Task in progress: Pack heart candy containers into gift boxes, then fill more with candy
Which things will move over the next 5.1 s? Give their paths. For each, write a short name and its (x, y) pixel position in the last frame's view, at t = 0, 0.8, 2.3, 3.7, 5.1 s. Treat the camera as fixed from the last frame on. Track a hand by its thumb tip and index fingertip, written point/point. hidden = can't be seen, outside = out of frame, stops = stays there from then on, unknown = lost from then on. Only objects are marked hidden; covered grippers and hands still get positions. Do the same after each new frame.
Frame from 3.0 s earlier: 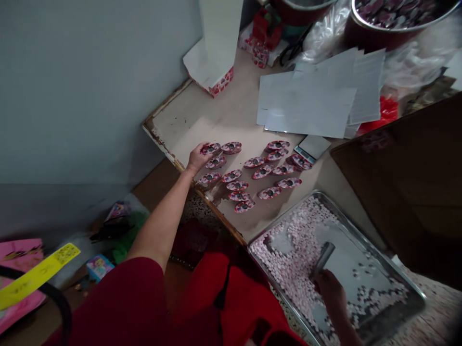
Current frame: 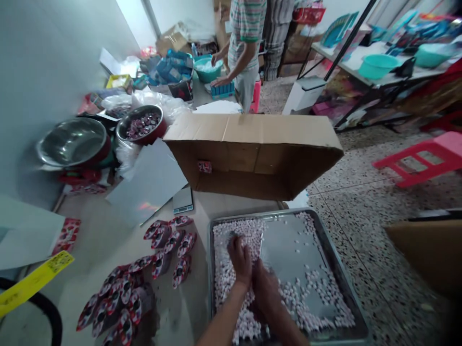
metal scoop: hidden hidden (275, 260) (270, 292) (288, 255)
pink heart candy container: (205, 166) (210, 178) (231, 261) (239, 253) (195, 290)
left hand: (245, 248)/(244, 238) (216, 178)/(212, 176) (234, 264)/(229, 253) (242, 274)/(246, 256) (199, 312)/(188, 308)
right hand: (255, 278)/(254, 267) (259, 267)/(257, 263) (293, 288)/(289, 281) (279, 311)/(277, 299) (300, 282)/(297, 270)

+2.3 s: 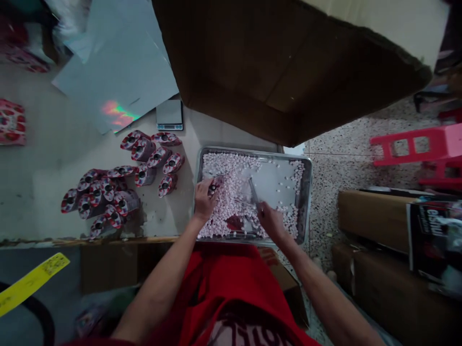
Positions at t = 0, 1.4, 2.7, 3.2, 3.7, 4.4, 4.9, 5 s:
metal scoop: (254, 192) (248, 210) (268, 189) (259, 189) stops
pink heart candy container: (214, 186) (222, 183) (177, 203) (194, 203) (194, 203) (181, 211) (168, 222) (164, 222)
pink heart candy container: (167, 185) (167, 185) (167, 185) (167, 185) (167, 185) (167, 185) (172, 177) (176, 174)
left hand: (218, 188)/(215, 178) (224, 196)/(231, 183) (180, 215)/(171, 211) (137, 224)/(86, 236) (131, 199)/(92, 202) (161, 219)/(159, 217) (151, 218)/(151, 212) (144, 207)/(144, 197)
right hand: (264, 211)/(261, 207) (255, 223)/(253, 216) (273, 209)/(272, 201) (188, 207)/(186, 178) unknown

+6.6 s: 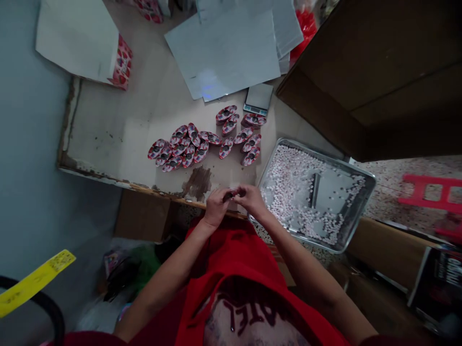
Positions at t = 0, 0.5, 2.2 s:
left hand: (231, 196)/(234, 192) (220, 203)/(224, 188) unknown
right hand: (233, 196)/(233, 196) (228, 194)/(227, 196) (257, 216)/(260, 212)

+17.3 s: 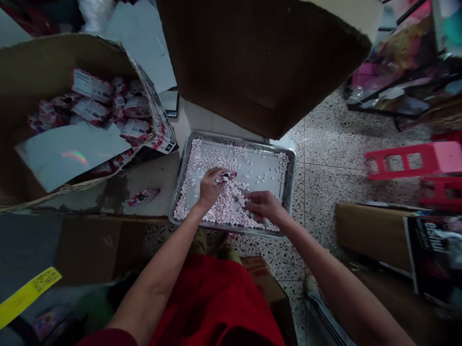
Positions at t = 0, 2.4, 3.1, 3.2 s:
metal scoop: (240, 192) (218, 170) (236, 193) (228, 198)
pink heart candy container: (225, 177) (124, 195) stops
pink heart candy container: hidden (157, 206) (212, 180) (217, 178)
left hand: (222, 181)/(226, 171) (171, 209)/(160, 191) (219, 180)/(210, 170) (222, 179)/(216, 170)
right hand: (244, 207)/(241, 202) (233, 177)/(226, 170) (235, 208)/(234, 202) (229, 205)/(228, 199)

